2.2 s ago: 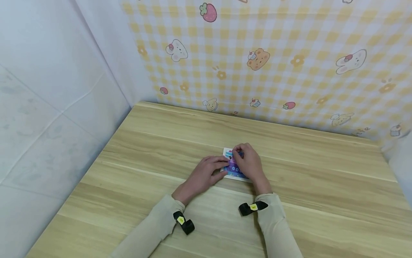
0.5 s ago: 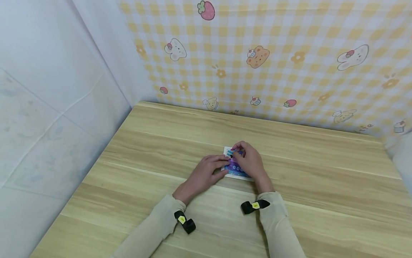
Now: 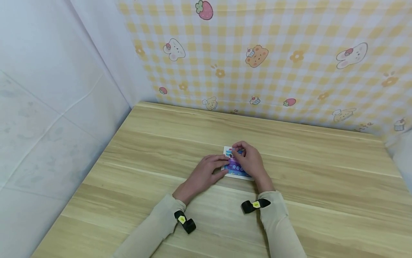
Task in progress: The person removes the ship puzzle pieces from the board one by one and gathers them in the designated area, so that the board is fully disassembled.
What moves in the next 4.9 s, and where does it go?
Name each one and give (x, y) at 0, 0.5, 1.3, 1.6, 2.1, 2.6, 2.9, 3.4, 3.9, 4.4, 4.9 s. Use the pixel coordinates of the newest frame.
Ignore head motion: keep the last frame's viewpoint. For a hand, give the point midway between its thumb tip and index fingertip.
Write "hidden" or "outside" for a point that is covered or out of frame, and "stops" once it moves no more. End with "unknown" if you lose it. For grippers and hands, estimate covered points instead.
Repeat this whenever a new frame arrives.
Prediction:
blue and white striped puzzle piece: (230, 153) (229, 152) (266, 162) (268, 163) stops
right hand: (230, 150) (230, 150) (269, 159) (270, 161) (271, 161) (272, 161) (273, 160) (273, 160) (269, 158) (234, 153) (230, 156)

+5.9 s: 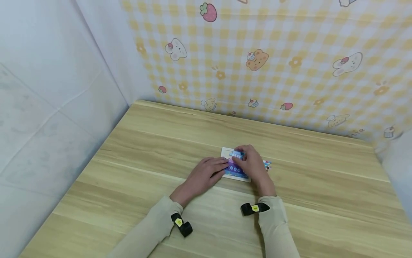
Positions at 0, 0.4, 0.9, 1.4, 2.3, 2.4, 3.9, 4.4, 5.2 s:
blue puzzle piece with ship windows: (236, 155) (235, 154) (236, 154) (236, 154) (239, 154) (244, 153) (286, 168) stops
right hand: (232, 154) (235, 153) (238, 153) (238, 154) (242, 152) (247, 150) (289, 166) stops

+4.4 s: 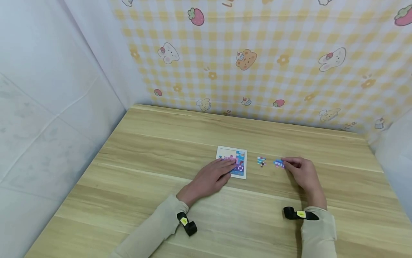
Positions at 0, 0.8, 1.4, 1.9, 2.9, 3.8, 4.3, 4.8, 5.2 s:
light blue sky puzzle piece: (241, 156) (241, 156) (241, 156) (241, 156) (241, 156) (240, 155) (240, 153) (248, 152) (295, 161)
right hand: (283, 162) (282, 162) (283, 158) (247, 155) (235, 159) (237, 157) (237, 154) (247, 150) (294, 159)

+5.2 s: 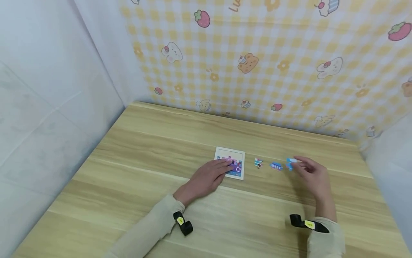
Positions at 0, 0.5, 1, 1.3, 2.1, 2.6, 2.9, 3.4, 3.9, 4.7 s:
left hand: (228, 172) (229, 172) (229, 171) (228, 172) (214, 178) stops
right hand: (291, 161) (296, 168) (297, 168) (299, 169) (253, 152) (219, 157) stops

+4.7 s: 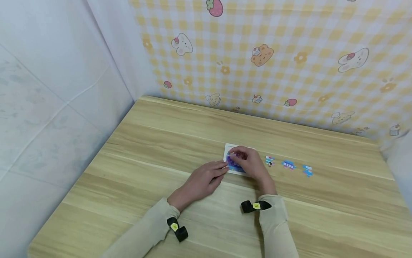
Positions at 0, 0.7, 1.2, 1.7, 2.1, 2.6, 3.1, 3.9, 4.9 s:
purple and blue ship bow puzzle piece: (230, 156) (231, 155) (264, 174) (268, 174) (269, 174) (273, 176) stops
right hand: (228, 155) (230, 154) (265, 174) (270, 173) (270, 173) (270, 169) (245, 156) (238, 158) (239, 157)

